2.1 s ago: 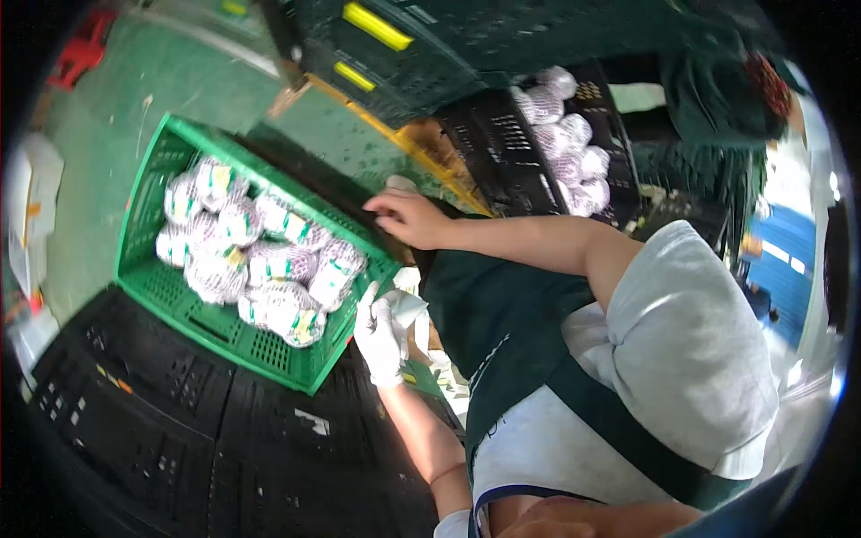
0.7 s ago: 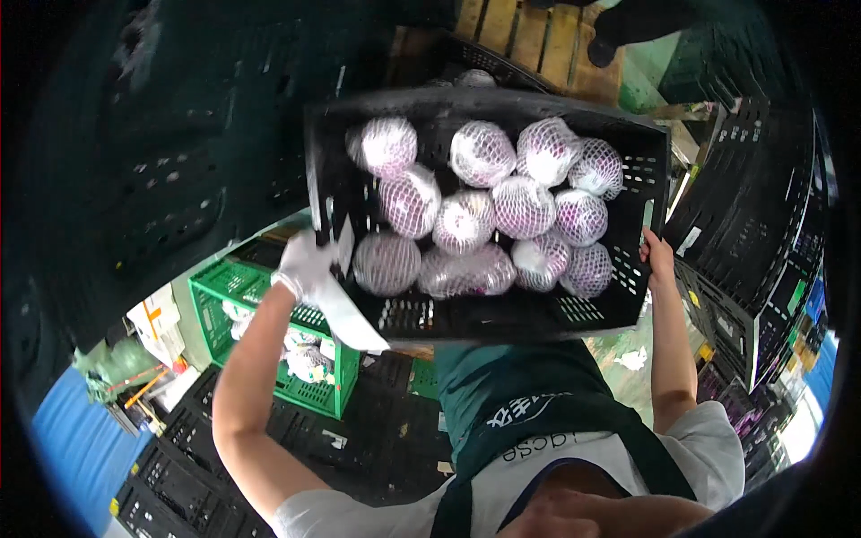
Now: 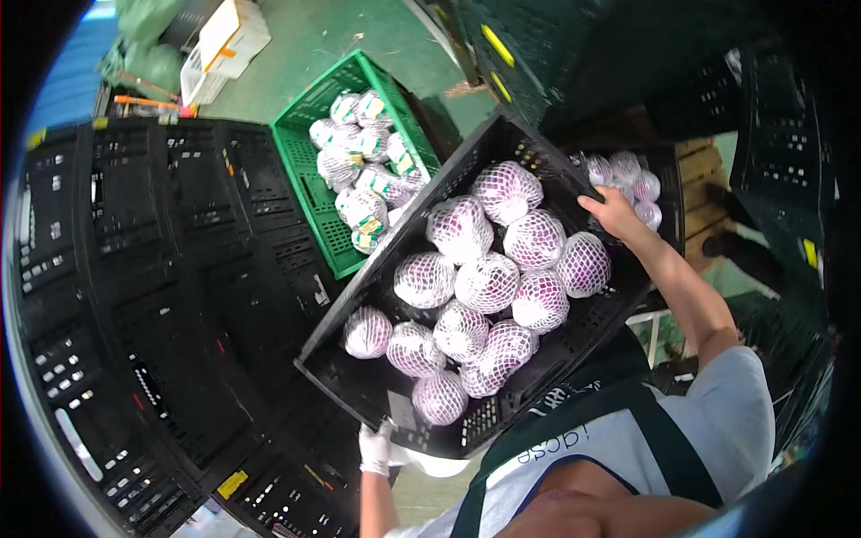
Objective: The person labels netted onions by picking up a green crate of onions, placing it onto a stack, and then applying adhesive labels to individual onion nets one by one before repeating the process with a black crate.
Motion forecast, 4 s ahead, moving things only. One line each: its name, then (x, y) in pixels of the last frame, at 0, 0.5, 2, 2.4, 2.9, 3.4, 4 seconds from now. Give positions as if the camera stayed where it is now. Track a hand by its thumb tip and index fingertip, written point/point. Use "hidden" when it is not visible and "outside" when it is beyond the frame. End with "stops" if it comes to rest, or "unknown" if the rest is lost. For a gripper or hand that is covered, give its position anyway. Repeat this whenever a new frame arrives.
black crate of netted onions: (474, 289) (460, 298) (494, 238) (466, 291) (427, 343) (441, 324) (441, 324)
long strip of adhesive labels: (430, 461) (463, 461) (406, 487) (394, 505) outside outside outside
left hand: (394, 428)/(390, 418) (424, 427)/(419, 421) (418, 447)/(417, 445) (418, 467)/(402, 453) outside outside outside
right hand: (582, 193)/(586, 194) (553, 150)/(568, 138) (605, 100)/(624, 65) (549, 196)/(546, 145) (418, 462)/(398, 436) outside outside

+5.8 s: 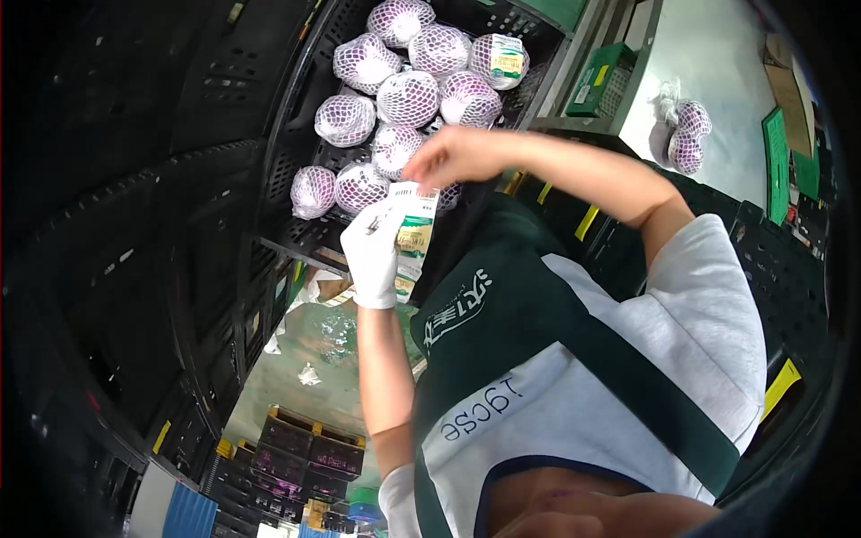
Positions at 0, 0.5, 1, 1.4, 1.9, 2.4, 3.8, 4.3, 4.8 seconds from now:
long strip of adhesive labels: (413, 235) (423, 209) (388, 208) (391, 200) (370, 397) (344, 332) (360, 248) (391, 284) (353, 289)
green and yellow label: (414, 202) (427, 36) (454, 43) stops
green and yellow label: hidden hidden hidden (392, 152) (399, 16) (406, 13) stops
green and yellow label: hidden hidden hidden hidden hidden hidden (348, 227) (326, 102) (340, 115)
left hand: (398, 210)/(399, 203) (418, 194)/(421, 177) (372, 176)/(374, 171) (370, 149)/(328, 125) (367, 443)/(365, 438) (333, 336)/(319, 320) (343, 241)/(340, 228) (379, 272)/(369, 262) (335, 288)/(315, 274)
right hand: (427, 151)/(421, 134) (445, 29)/(448, 25) (424, 82)/(420, 51) (397, 160)/(392, 159) (406, 2)/outside (358, 131)/(345, 114) (359, 207)/(352, 200) (342, 91)/(344, 78) (330, 182)/(325, 164)

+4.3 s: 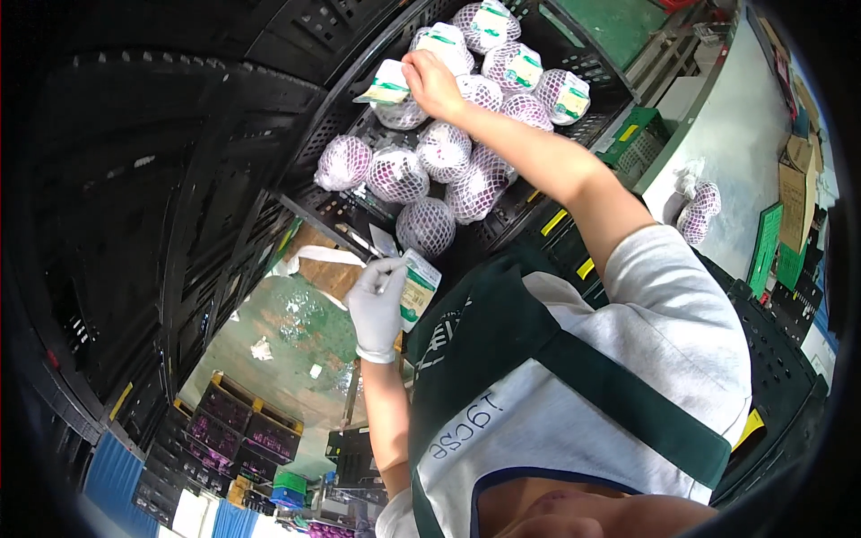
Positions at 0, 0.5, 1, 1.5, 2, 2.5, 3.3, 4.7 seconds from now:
long strip of adhesive labels: (416, 288) (375, 285) (367, 302) (349, 299) (349, 301) (364, 300) (375, 324) (372, 310)
left hand: (405, 273)/(397, 261) (356, 280)/(335, 262) (354, 287)/(349, 309) (337, 293)/(335, 292) (339, 298)/(338, 301) (364, 301)/(350, 281) (370, 328)/(366, 325) (363, 308)/(363, 315)
right hand: (404, 79)/(408, 67) (367, 168)/(363, 148) (367, 274)/(359, 259) (349, 301)/(345, 284) (353, 303)/(353, 292) (369, 299)/(369, 289) (349, 174)/(335, 135) (379, 307)/(378, 294)

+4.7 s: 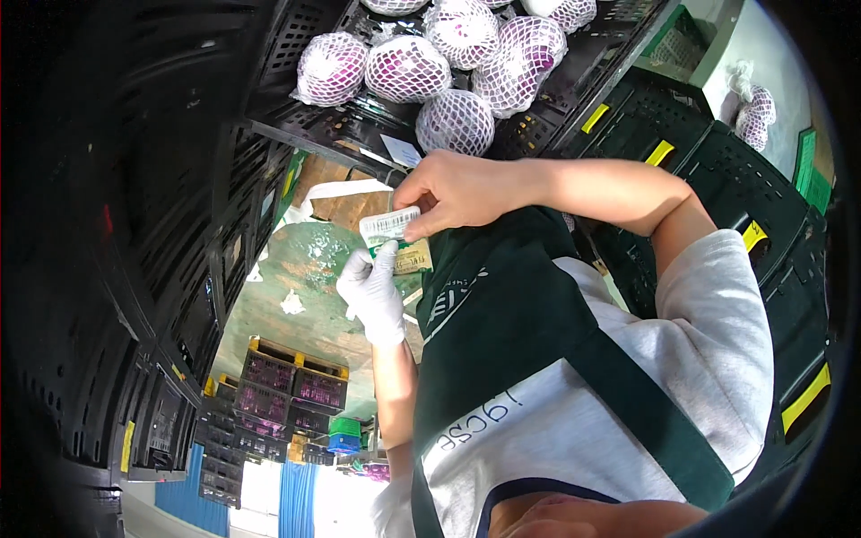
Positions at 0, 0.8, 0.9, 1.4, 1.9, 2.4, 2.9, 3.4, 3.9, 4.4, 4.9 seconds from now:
long strip of adhesive labels: (401, 245) (376, 263) (376, 263) (384, 222) (426, 232) (446, 208) (489, 227) (472, 191) (406, 222) (406, 406) (411, 283)
green and yellow label: (393, 231) (336, 67) stops
green and yellow label: hidden hidden hidden (392, 213) (458, 35) (476, 37) stops
green and yellow label: hidden hidden hidden hidden hidden (447, 186) outside outside stops
green and yellow label: hidden hidden hidden hidden hidden hidden hidden hidden (414, 215) (397, 74) (403, 76)
left hand: (389, 243)/(390, 253) (371, 264)/(362, 247) (368, 259)/(358, 240) (418, 230)/(378, 203) (423, 225)/(413, 208) (436, 188)/(425, 189) (467, 214)/(463, 203) (456, 185)/(451, 168) (446, 223)/(381, 192) (425, 425)/(427, 428) (401, 283)/(395, 281)
right hand: (411, 241)/(407, 221) (341, 84)/(324, 44) (342, 99)/(332, 52) (419, 207)/(409, 198) (463, 42)/outside (475, 190)/(465, 179) outside (468, 25)/(461, 0) (448, 202)/(438, 190) (400, 79)/(378, 36) (434, 263)/(421, 245)

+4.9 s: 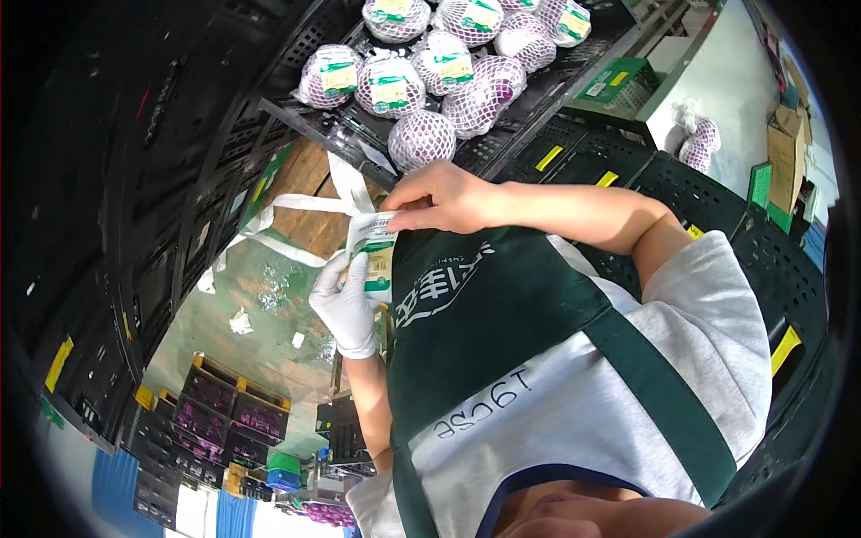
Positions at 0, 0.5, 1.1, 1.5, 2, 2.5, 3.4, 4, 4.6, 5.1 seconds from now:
long strip of adhesive labels: (373, 256) (397, 233) (384, 243) (415, 228) (402, 201) (435, 165) (290, 230) (252, 489) (370, 270) (392, 348)
green and yellow label: (374, 235) (401, 175) (416, 150) (422, 148) (430, 146) (430, 146) (430, 146) (430, 146) hidden hidden
green and yellow label: hidden hidden hidden (430, 178) (476, 108) (487, 104) (487, 104) (487, 104) hidden hidden
green and yellow label: hidden hidden hidden hidden hidden (463, 148) (534, 38) (546, 39) hidden hidden
left hand: (362, 259)/(357, 258) (410, 231)/(384, 213) (373, 235)/(366, 217) (410, 231)/(401, 230) (393, 224)/(389, 214) (433, 175)/(412, 136) (290, 260)/(284, 261) (191, 453)/(175, 452) (316, 243)/(326, 228) (445, 328)/(468, 316)
right hand: (397, 230)/(387, 217) (432, 120)/(430, 113) (410, 161)/(405, 131) (453, 137)/(445, 127) (484, 110)/(478, 79) (455, 164)/(449, 158) (530, 46)/(529, 21) (484, 43)/(489, 10) (390, 292)/(400, 272) (451, 321)/(456, 305)

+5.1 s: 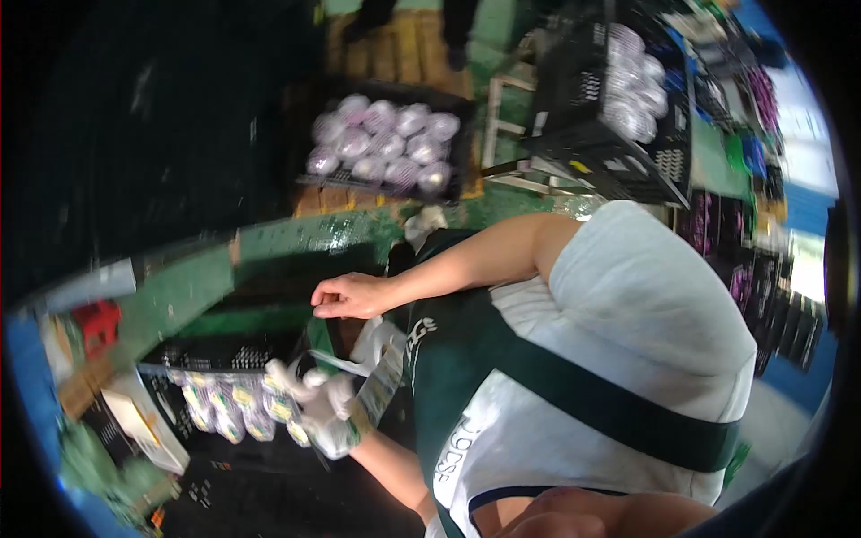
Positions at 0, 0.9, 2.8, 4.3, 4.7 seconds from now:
black crate of netted onions: (616, 101) (616, 101) (605, 78) (356, 362) (351, 366)
long strip of adhesive labels: (361, 390) (394, 249) (598, 211) (543, 467) (534, 482)
left hand: (292, 406)/(289, 355) (391, 174)/(428, 149) (612, 167)/(621, 190) (500, 473)/(506, 466) (489, 484)/(498, 479)
right hand: (326, 318)/(322, 303) (633, 178)/(630, 173) (704, 18)/(705, 9) (176, 318)/(167, 304) (177, 323)/(167, 312)

